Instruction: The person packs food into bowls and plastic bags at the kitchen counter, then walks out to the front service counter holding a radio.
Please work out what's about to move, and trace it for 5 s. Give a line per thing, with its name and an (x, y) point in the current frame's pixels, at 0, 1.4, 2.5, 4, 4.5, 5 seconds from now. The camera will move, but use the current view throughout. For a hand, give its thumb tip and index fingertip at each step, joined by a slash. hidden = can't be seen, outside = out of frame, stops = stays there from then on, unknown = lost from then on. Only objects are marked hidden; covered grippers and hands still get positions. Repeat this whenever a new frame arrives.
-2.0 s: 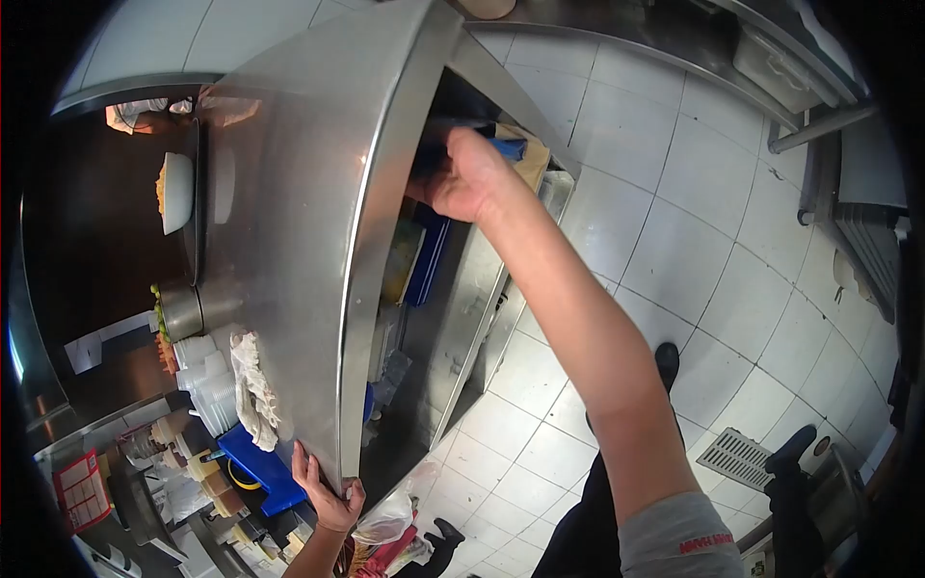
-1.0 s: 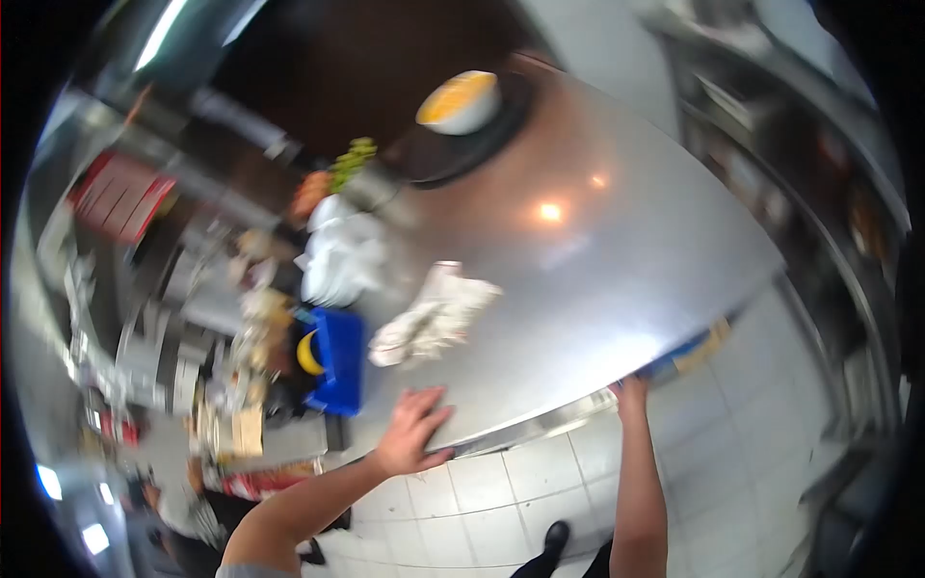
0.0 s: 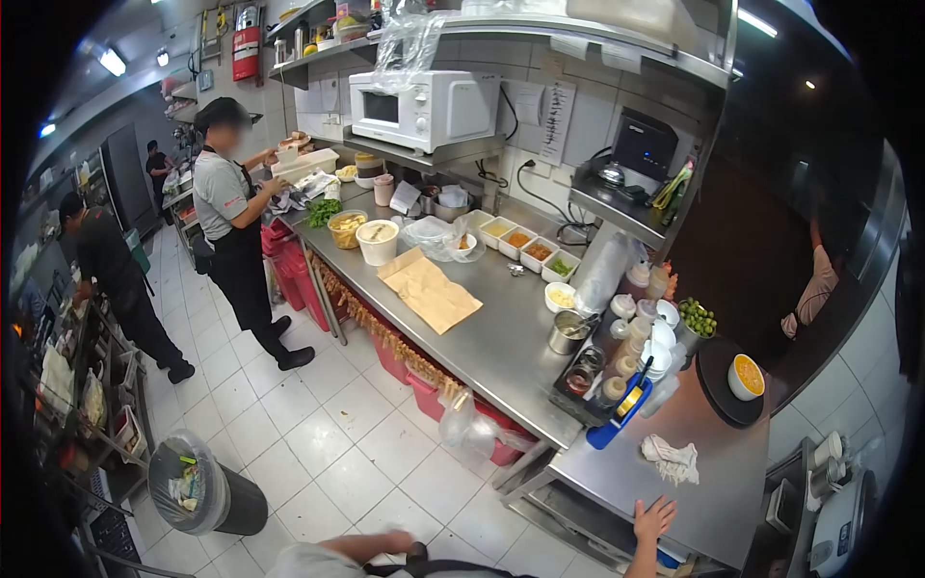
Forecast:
brown paper bag: (429, 289) (429, 289) (438, 308) (418, 305) (425, 303) (426, 300)
left hand: (404, 552)/(402, 549) (366, 307)/(365, 298) (397, 283)/(397, 278) (400, 263)/(400, 266) stops
right hand: (638, 503)/(666, 498) (454, 285)/(461, 283) (429, 302)/(428, 293) (400, 259)/(403, 263) (404, 255)/(405, 259) (400, 262)/(401, 269)

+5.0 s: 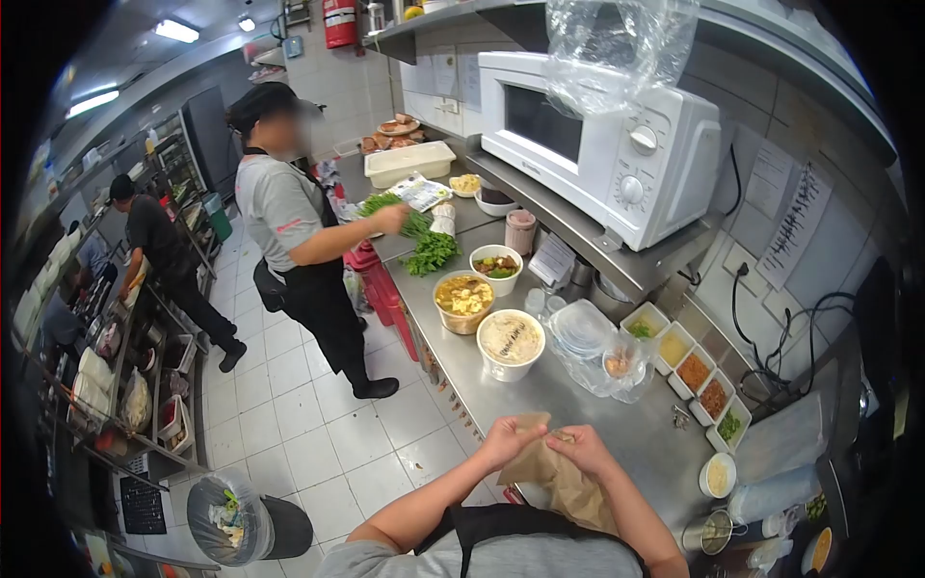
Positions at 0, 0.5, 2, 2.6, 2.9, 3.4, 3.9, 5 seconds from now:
brown paper bag: (567, 480) (564, 474) (570, 496) (561, 492) (576, 502) (572, 501) (546, 454) hidden
strip of brown paper: hidden hidden (545, 425) (539, 408) (539, 425) (490, 384) (444, 408) hidden
left hand: (545, 431)/(548, 430) (542, 440)/(544, 436) (539, 455)/(545, 447) (538, 441)/(540, 440) (534, 452)/(539, 446) (502, 412)/(503, 412) (445, 430)/(445, 429) unknown
right hand: (547, 444)/(545, 446) (550, 452)/(562, 430) (540, 463)/(545, 461) (538, 454)/(542, 455) (538, 464)/(542, 462) (536, 466)/(537, 467) (529, 418)/(525, 396) unknown

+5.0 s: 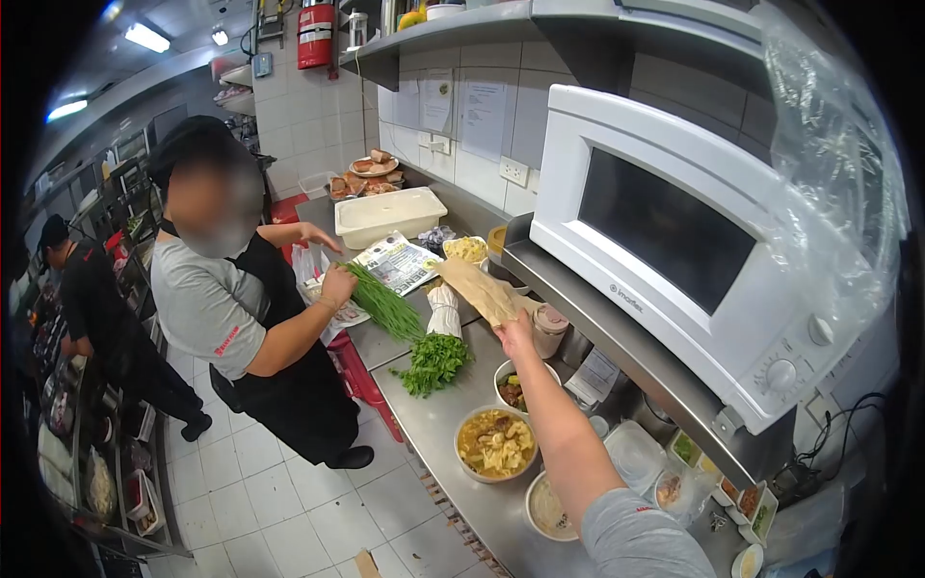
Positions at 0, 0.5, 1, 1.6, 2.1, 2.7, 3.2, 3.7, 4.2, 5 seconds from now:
brown paper bag: hidden (468, 300) (377, 215) stops
white tub with handwritten lid: (551, 509) (551, 509) (551, 509) (551, 509) (551, 509) (652, 565) outside (685, 562) (713, 533) (711, 535)
clear tub of yellow food: (496, 444) (496, 444) (496, 444) (496, 444) (496, 444) (496, 444) (496, 444) (494, 448) (525, 494) outside

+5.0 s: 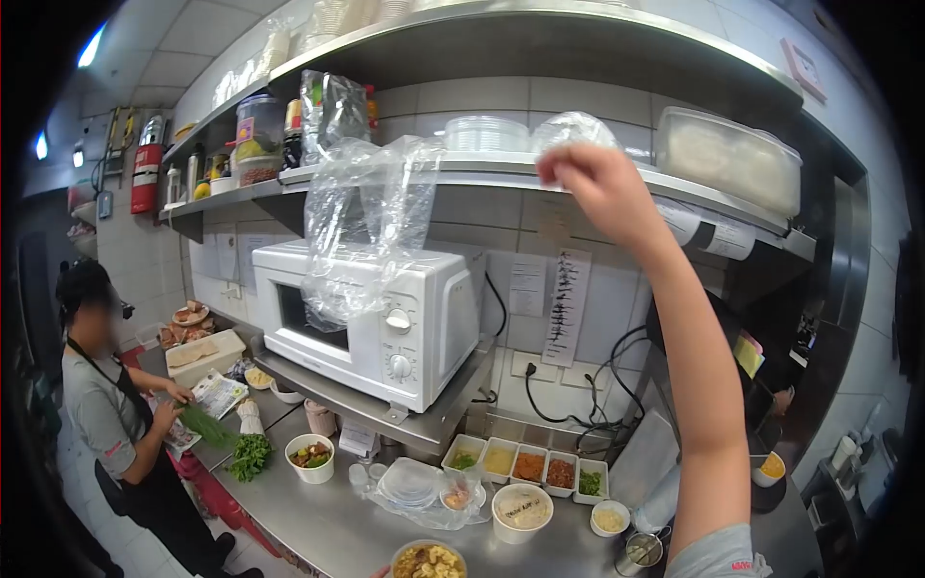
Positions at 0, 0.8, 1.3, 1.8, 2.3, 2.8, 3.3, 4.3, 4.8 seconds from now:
clear round plastic lid: hidden hidden hidden hidden hidden (530, 281) outside (522, 550) (547, 549)
clear round plastic lid: hidden hidden hidden hidden hidden (536, 281) outside outside outside
plastic bag of lids: (575, 134) hidden hidden (573, 136) (561, 126) hidden hidden (542, 125) (542, 125)
left hand: outside/(389, 568) outside unknown
right hand: (562, 180)/(547, 175) (534, 145)/(540, 131) unknown

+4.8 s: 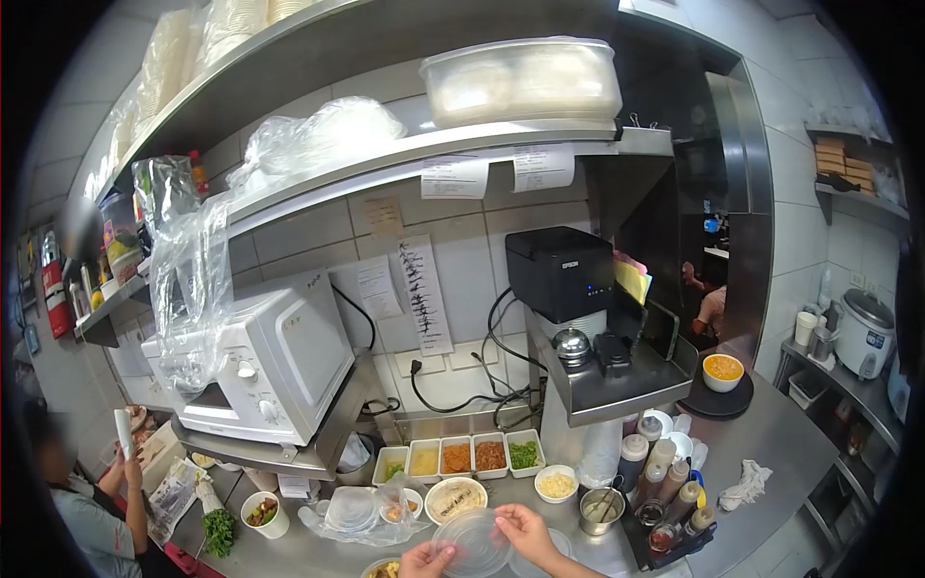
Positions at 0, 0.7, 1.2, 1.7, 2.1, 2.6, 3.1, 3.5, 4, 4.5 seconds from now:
white bowl of meat and greens: (263, 513) (263, 513) (263, 513) (263, 513) (263, 513) (259, 519) (333, 557) (497, 576) outside outside
clear round plastic lid: (471, 543) (455, 549) (476, 568) (518, 547) (536, 550) (529, 530) (518, 535) (597, 565) (786, 502) hidden
left hand: (450, 549)/(455, 544) (426, 551)/(420, 550) outside (306, 566)/(303, 560) (261, 519)/(267, 520) (264, 532)/(266, 526) outside outside outside outside
right hand: (497, 523)/(491, 514) (478, 527)/(473, 516) (467, 553)/(459, 554) (538, 531)/(536, 526) (559, 539)/(558, 536) (552, 523)/(553, 517) (539, 520)/(535, 516) (586, 529)/(573, 543) (776, 449)/(771, 450) (735, 496)/(738, 491)

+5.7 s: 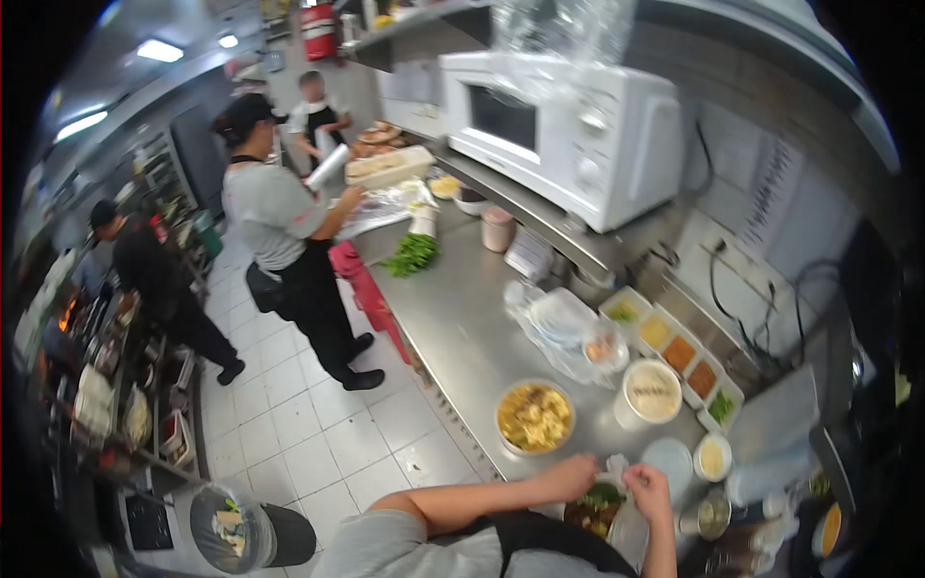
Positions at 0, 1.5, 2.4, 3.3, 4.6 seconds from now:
white bowl of meat and greens: (593, 509) (597, 504) (600, 511) (612, 499) (607, 493)
clear round plastic lid: (630, 535) hidden hidden hidden (604, 491)
white cleaning cloth: (616, 474) (638, 489) (637, 516) (632, 539) (652, 538)
left hand: (592, 479)/(590, 480) (598, 474)/(592, 474) (586, 479)/(592, 476) (601, 499)/(603, 462) (590, 469)/(592, 464)
right hand: (626, 481)/(629, 480) (636, 507)/(639, 508) (631, 531)/(633, 533) (645, 546)/(645, 540) (634, 492)/(640, 473)

